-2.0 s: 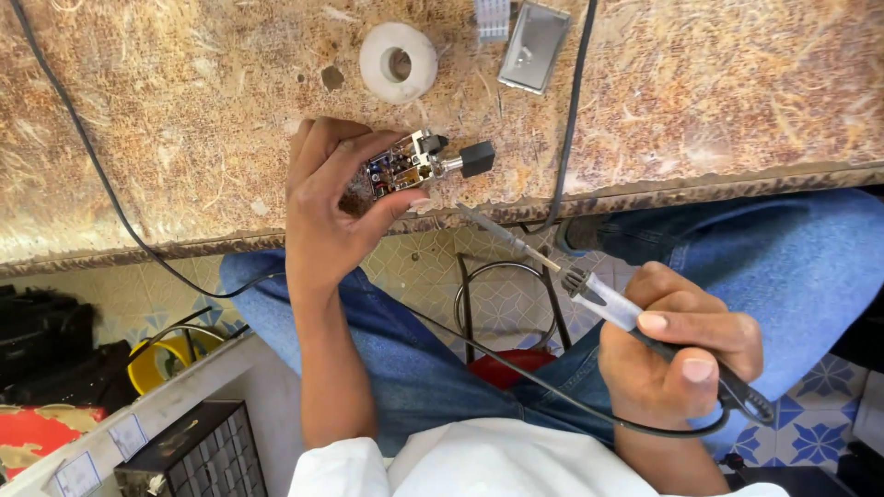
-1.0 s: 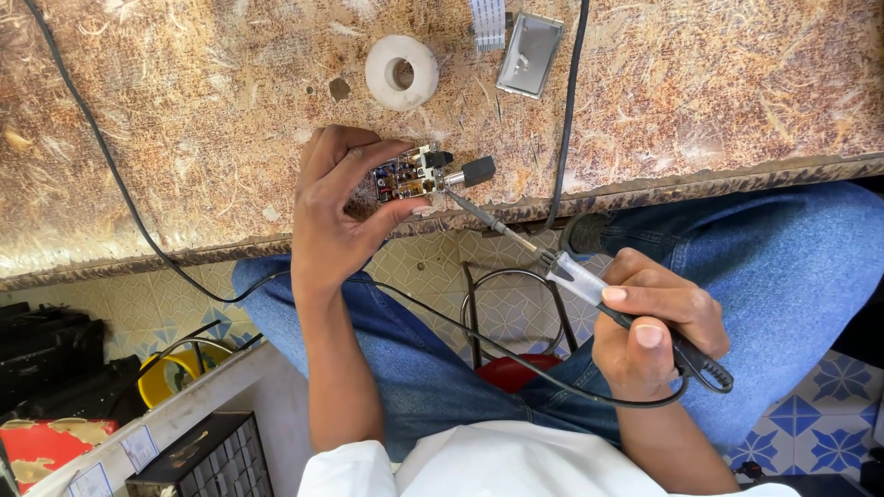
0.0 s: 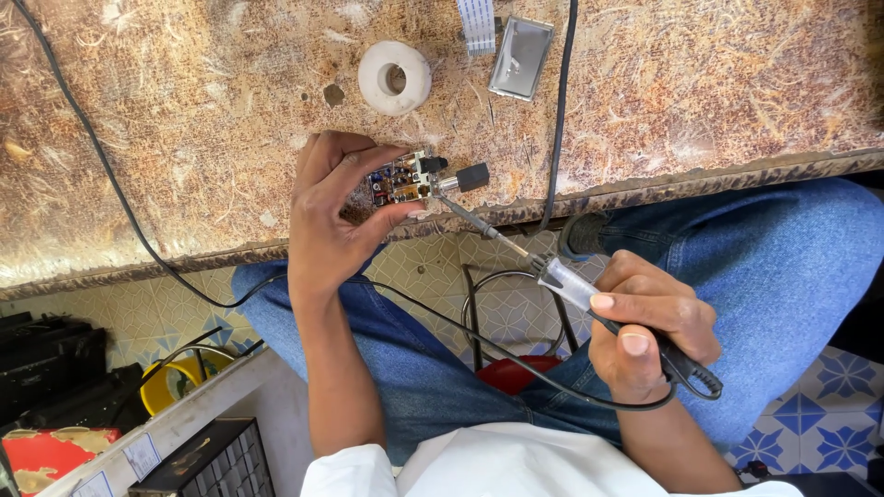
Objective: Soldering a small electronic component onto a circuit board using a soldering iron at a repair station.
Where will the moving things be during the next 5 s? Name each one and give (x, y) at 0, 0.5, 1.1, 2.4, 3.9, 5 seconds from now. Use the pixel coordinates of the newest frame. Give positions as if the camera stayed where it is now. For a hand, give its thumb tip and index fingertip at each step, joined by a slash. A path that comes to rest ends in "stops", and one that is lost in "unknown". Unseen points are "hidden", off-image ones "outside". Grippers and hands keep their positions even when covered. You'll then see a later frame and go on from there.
left hand: (423, 210)/(401, 151) (421, 211)/(398, 152) (413, 225)/(401, 159) (429, 252)/(409, 197) (485, 266)/(462, 191) (501, 249)/(497, 178)
right hand: (636, 330)/(606, 305) (681, 350)/(653, 320) (512, 238)/(533, 219) (478, 233)/(502, 238) (512, 262)/(526, 272) (466, 252)/(478, 257)

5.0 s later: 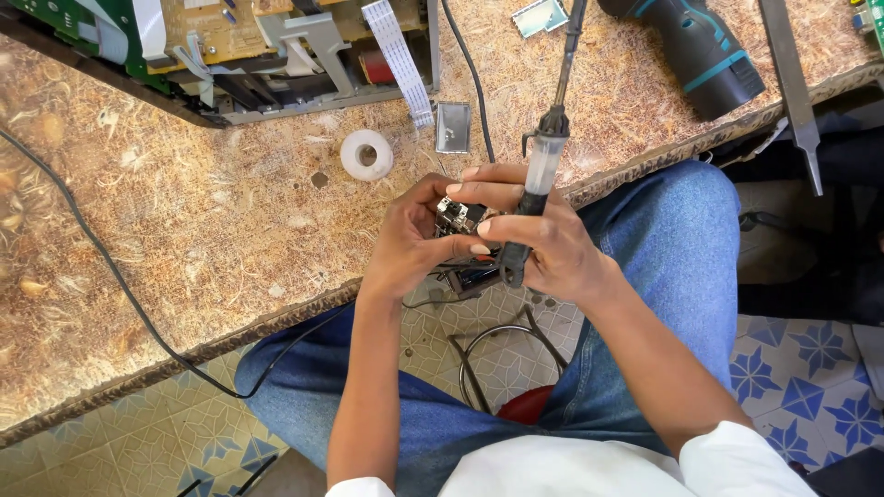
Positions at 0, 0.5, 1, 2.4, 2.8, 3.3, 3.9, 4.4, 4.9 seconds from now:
left hand: (485, 249)/(467, 199) (486, 235)/(470, 186) (464, 220)/(470, 200) (444, 211)/(493, 196) (442, 214)/(490, 198) (448, 225)/(482, 211) (475, 215)/(500, 194) (454, 206)/(495, 200) (478, 214)/(493, 209)
right hand: (461, 243)/(473, 231) (479, 218)/(483, 222) (465, 232)/(466, 237) (443, 249)/(450, 254) (449, 263)/(463, 264) (471, 263)/(503, 260) (475, 234)/(494, 207) (470, 226)/(494, 218) (472, 221)/(492, 215)

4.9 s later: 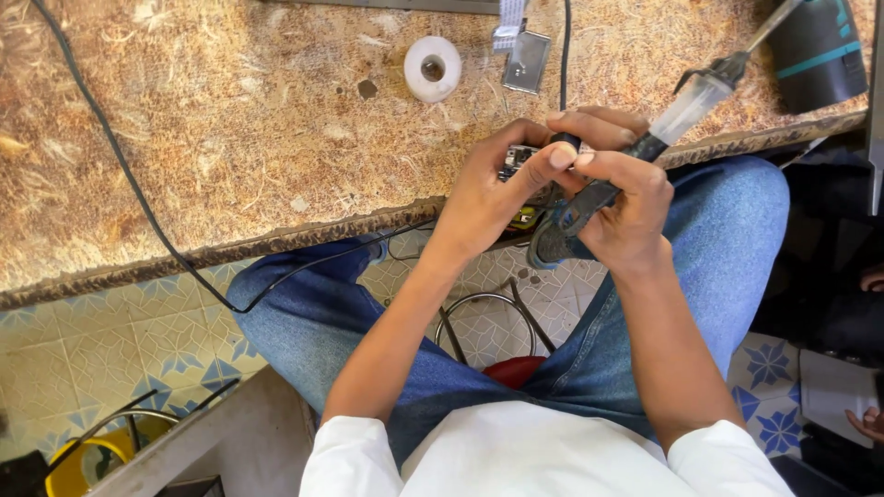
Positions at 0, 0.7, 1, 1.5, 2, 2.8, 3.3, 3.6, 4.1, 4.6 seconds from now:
left hand: (563, 154)/(569, 155) (528, 120)/(551, 84) (527, 131)/(531, 90) (514, 113)/(512, 105) (490, 119)/(493, 121) (480, 125)/(496, 123) (476, 126)/(490, 114) (476, 127)/(490, 114) (472, 127)/(492, 119) (505, 97)/(534, 111)
right hand: (541, 165)/(571, 160) (539, 174)/(578, 153) (534, 191)/(557, 178) (536, 199)/(544, 195) (524, 223)/(525, 220) (514, 227)/(544, 216) (521, 227)/(524, 233) (524, 236)/(519, 232) (513, 226)/(509, 225) (519, 197)/(539, 187)

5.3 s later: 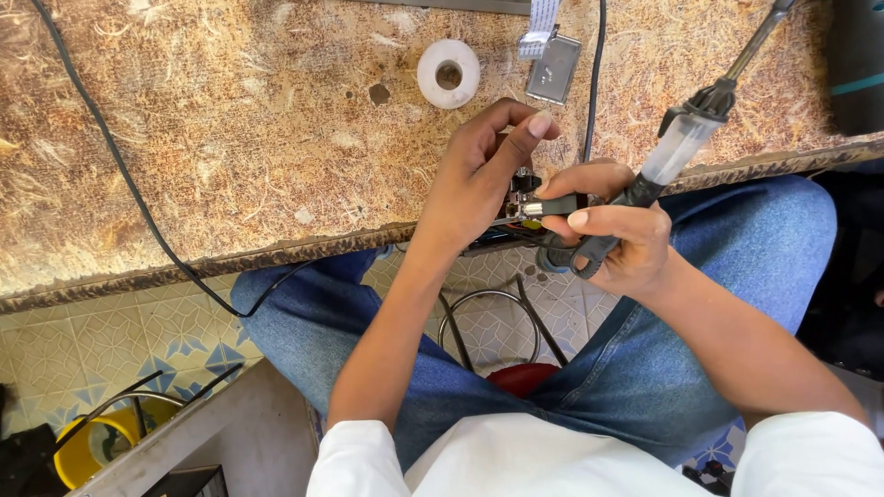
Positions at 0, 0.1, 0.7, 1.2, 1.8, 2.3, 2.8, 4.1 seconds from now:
left hand: (540, 115)/(562, 125) (539, 116)/(560, 123) (538, 119)/(555, 124) (546, 124)/(552, 122) (539, 116)/(548, 120) (544, 115)/(547, 128) (550, 114)/(551, 132) (595, 188)/(601, 78)
right hand: (543, 224)/(565, 222) (544, 225)/(568, 226) (550, 217)/(559, 230) (550, 215)/(557, 232) (547, 224)/(561, 224) (583, 205)/(590, 200) (574, 208)/(587, 201) (634, 188)/(642, 168)

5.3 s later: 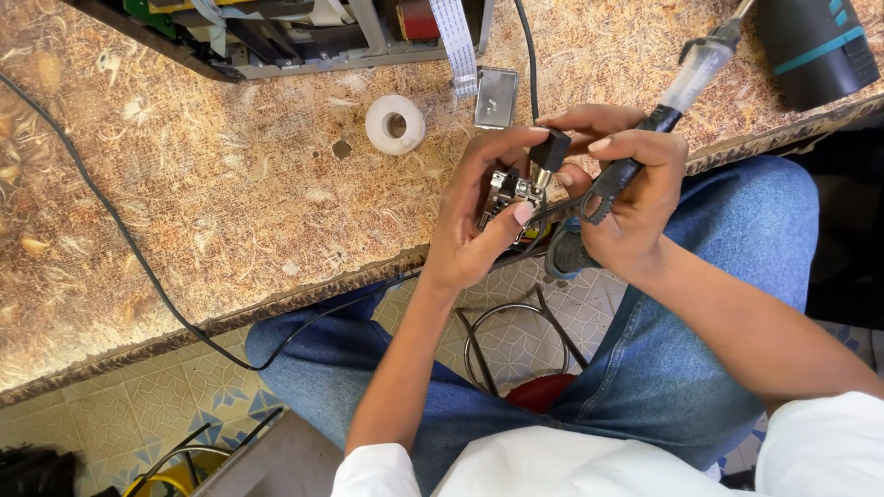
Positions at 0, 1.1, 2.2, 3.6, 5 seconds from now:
left hand: (528, 200)/(538, 142) (533, 193)/(547, 137) (527, 197)/(546, 142) (560, 196)/(559, 117) (560, 192)/(573, 140)
right hand: (574, 172)/(596, 151) (566, 176)/(606, 147) (552, 181)/(599, 152) (567, 165)/(611, 141) (571, 174)/(607, 156)

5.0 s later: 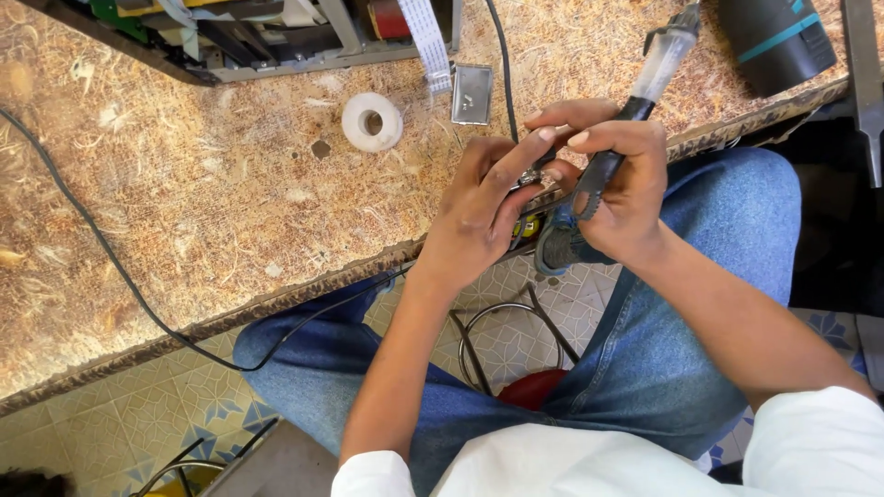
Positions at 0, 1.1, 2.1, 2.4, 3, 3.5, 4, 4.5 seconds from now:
left hand: (537, 182)/(545, 129) (539, 185)/(540, 141) (551, 184)/(547, 140) (552, 181)/(544, 138) (552, 180)/(534, 137) (544, 178)/(541, 140) (533, 181)/(550, 154) (525, 179)/(550, 157)
right hand: (545, 163)/(578, 143) (561, 161)/(577, 142) (559, 164)/(574, 132) (574, 168)/(598, 127) (549, 169)/(583, 150) (548, 175)/(577, 160) (549, 177)/(573, 175) (549, 170)/(571, 172)

